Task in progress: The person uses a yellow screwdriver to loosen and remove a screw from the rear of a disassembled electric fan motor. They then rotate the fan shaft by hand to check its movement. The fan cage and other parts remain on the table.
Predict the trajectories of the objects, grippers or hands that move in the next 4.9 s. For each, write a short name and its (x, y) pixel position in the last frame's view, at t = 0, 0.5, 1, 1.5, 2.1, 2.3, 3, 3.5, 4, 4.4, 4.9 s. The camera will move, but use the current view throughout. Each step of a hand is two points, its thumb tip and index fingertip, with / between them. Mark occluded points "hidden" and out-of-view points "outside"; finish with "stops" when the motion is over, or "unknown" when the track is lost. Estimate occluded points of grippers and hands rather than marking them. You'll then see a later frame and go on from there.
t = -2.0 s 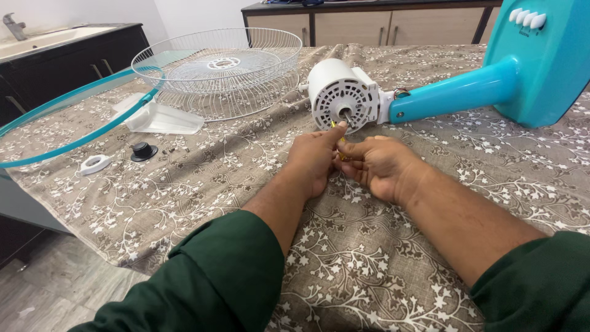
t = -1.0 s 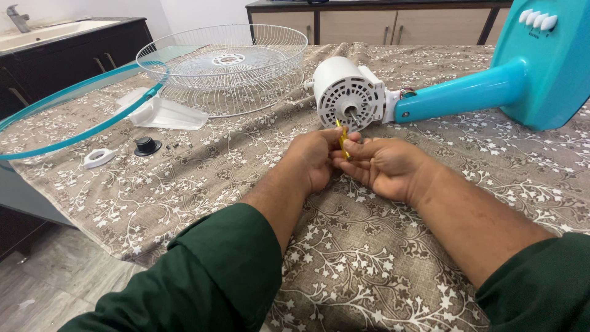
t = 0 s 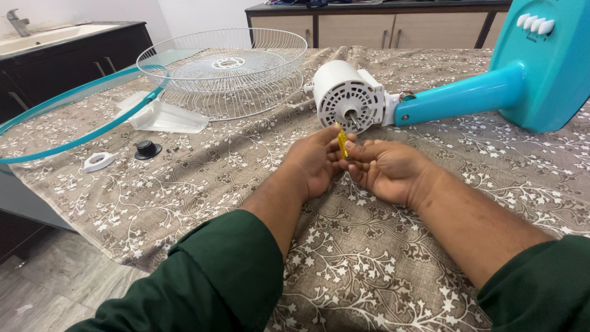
left hand: (335, 127)/(345, 138) (333, 131)/(339, 128) (344, 126)/(348, 134) (333, 133)/(338, 128) (336, 134)/(335, 128) (337, 126)/(345, 136) (341, 130)/(347, 135) (339, 128)/(347, 138) (338, 131)/(347, 137) (335, 133)/(344, 137) (335, 130)/(343, 132)

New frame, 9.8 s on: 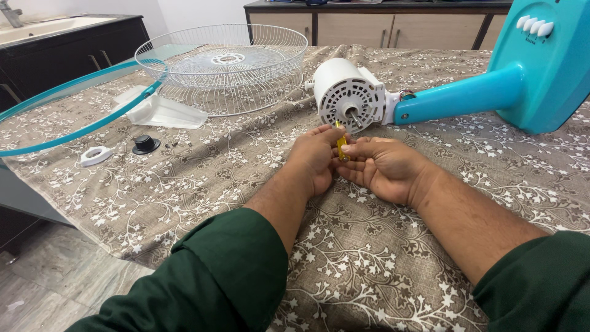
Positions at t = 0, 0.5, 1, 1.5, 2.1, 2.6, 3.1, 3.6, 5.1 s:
left hand: (339, 128)/(337, 127) (337, 124)/(344, 127) (332, 125)/(351, 132) (337, 128)/(325, 127) (339, 131)/(327, 129) (337, 131)/(330, 127) (338, 132)/(334, 130) (337, 132)/(334, 130) (349, 133)/(349, 129)

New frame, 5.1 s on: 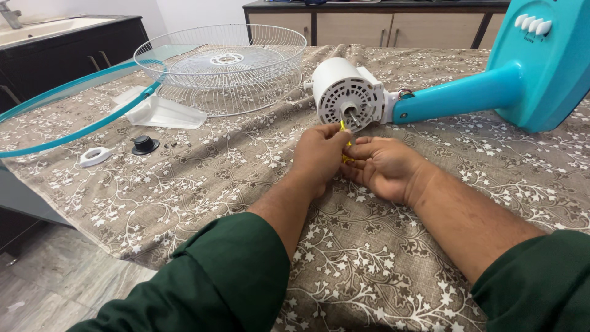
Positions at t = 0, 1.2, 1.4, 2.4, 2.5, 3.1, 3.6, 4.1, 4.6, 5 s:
left hand: (348, 132)/(348, 129) (344, 136)/(337, 130) (345, 136)/(341, 130) (334, 130)/(343, 138) (333, 131)/(345, 138) (335, 125)/(346, 133) (335, 129)/(341, 132) (337, 129)/(333, 129) (339, 130)/(338, 131) (337, 122)/(338, 133)

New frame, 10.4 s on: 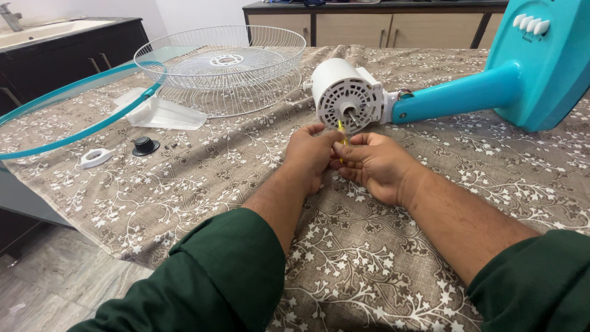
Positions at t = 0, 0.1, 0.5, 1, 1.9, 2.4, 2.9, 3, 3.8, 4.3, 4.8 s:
yellow screwdriver: (342, 139) (341, 139) (341, 140) (339, 139) (337, 143) (337, 142) (338, 142) (338, 142) (340, 138) (343, 135) (403, 114)
left hand: (341, 133)/(326, 128) (338, 132)/(322, 125) (338, 128)/(334, 131) (338, 128)/(333, 128) (341, 127)/(333, 129) (340, 127)/(331, 129) (341, 128)/(328, 128) (340, 129)/(326, 129) (337, 128)/(338, 129) (330, 124)/(337, 139) (334, 113)/(338, 118)
right hand: (341, 146)/(344, 142) (343, 143)/(342, 142) (344, 145)/(339, 144) (344, 144)/(341, 144) (343, 145)/(343, 142) (344, 145)/(344, 141) (345, 146)/(345, 141) (346, 146)/(345, 141) (344, 142)/(347, 140) (343, 140)/(343, 140) (385, 134)/(385, 124)

